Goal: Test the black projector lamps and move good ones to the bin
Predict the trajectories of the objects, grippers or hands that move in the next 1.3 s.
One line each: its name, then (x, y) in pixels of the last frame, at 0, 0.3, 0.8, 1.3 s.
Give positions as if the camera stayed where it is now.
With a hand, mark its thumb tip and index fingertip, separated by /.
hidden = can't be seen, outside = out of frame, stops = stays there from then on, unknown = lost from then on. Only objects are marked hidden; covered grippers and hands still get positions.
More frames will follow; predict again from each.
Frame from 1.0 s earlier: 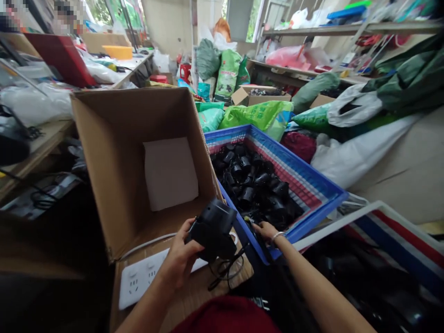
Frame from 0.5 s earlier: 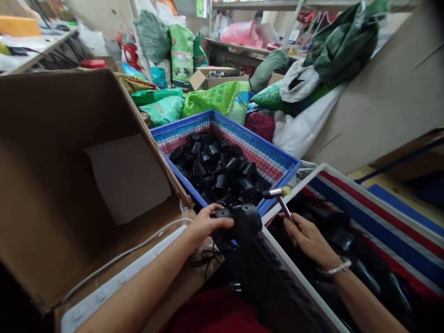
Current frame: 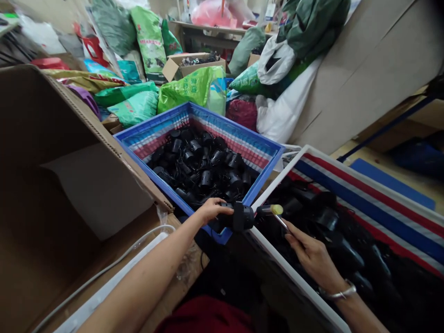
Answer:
small mallet with yellow tip: (282, 223) (288, 211) (290, 219) (280, 215)
black projector lamp: (237, 217) (238, 217) (240, 214) (211, 210)
left hand: (234, 212)/(230, 205) (233, 211)/(229, 204) (235, 209)/(230, 205) (196, 204)/(213, 219)
right hand: (286, 237)/(281, 220) (297, 229)/(293, 212) (293, 233)/(290, 218) (277, 227)/(273, 214)

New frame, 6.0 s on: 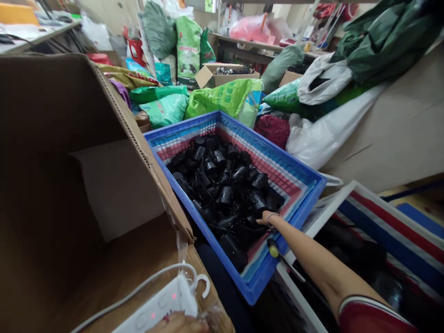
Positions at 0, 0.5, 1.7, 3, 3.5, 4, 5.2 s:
black projector lamp: hidden hidden outside outside outside (107, 304) outside

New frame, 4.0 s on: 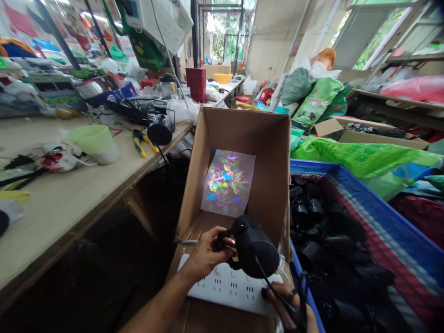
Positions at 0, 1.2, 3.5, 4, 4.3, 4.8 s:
black projector lamp: (255, 247) (283, 301) hidden hidden hidden hidden
black projector lamp: hidden hidden hidden (373, 305) outside (320, 316)
left hand: (236, 252)/(232, 239) (256, 312)/(268, 281) unknown
right hand: (274, 292)/(272, 292) outside/(294, 282) (348, 243)/(351, 248) outside outside outside/(329, 316)

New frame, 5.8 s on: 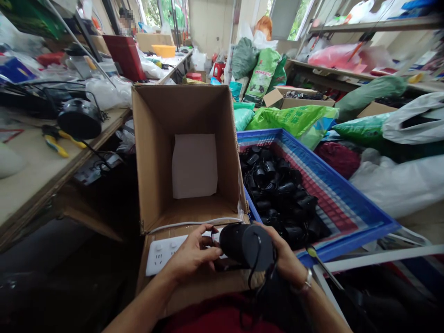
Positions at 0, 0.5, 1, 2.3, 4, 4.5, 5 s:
black projector lamp: (246, 246) (213, 202) (198, 209) (211, 218) (234, 226) (240, 231) (261, 233)
left hand: (224, 251)/(217, 233) (191, 221)/(186, 206) (181, 224)/(179, 209) (185, 221)/(181, 203) (265, 265)/(265, 245) (277, 253)/(278, 229) (264, 262)/(252, 214)
right hand: (258, 249)/(255, 226) (245, 232)/(242, 234) (231, 241)/(226, 246) (228, 242)/(225, 242) unknown

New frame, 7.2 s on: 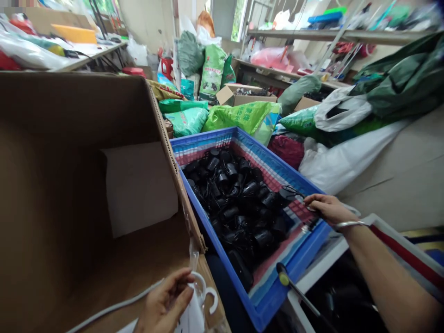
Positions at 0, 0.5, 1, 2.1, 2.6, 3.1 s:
black projector lamp: hidden (189, 273) outside (97, 275) (52, 293) (59, 304)
left hand: (190, 285)/(192, 272) (161, 262)/(188, 270) outside/(142, 330) outside outside outside

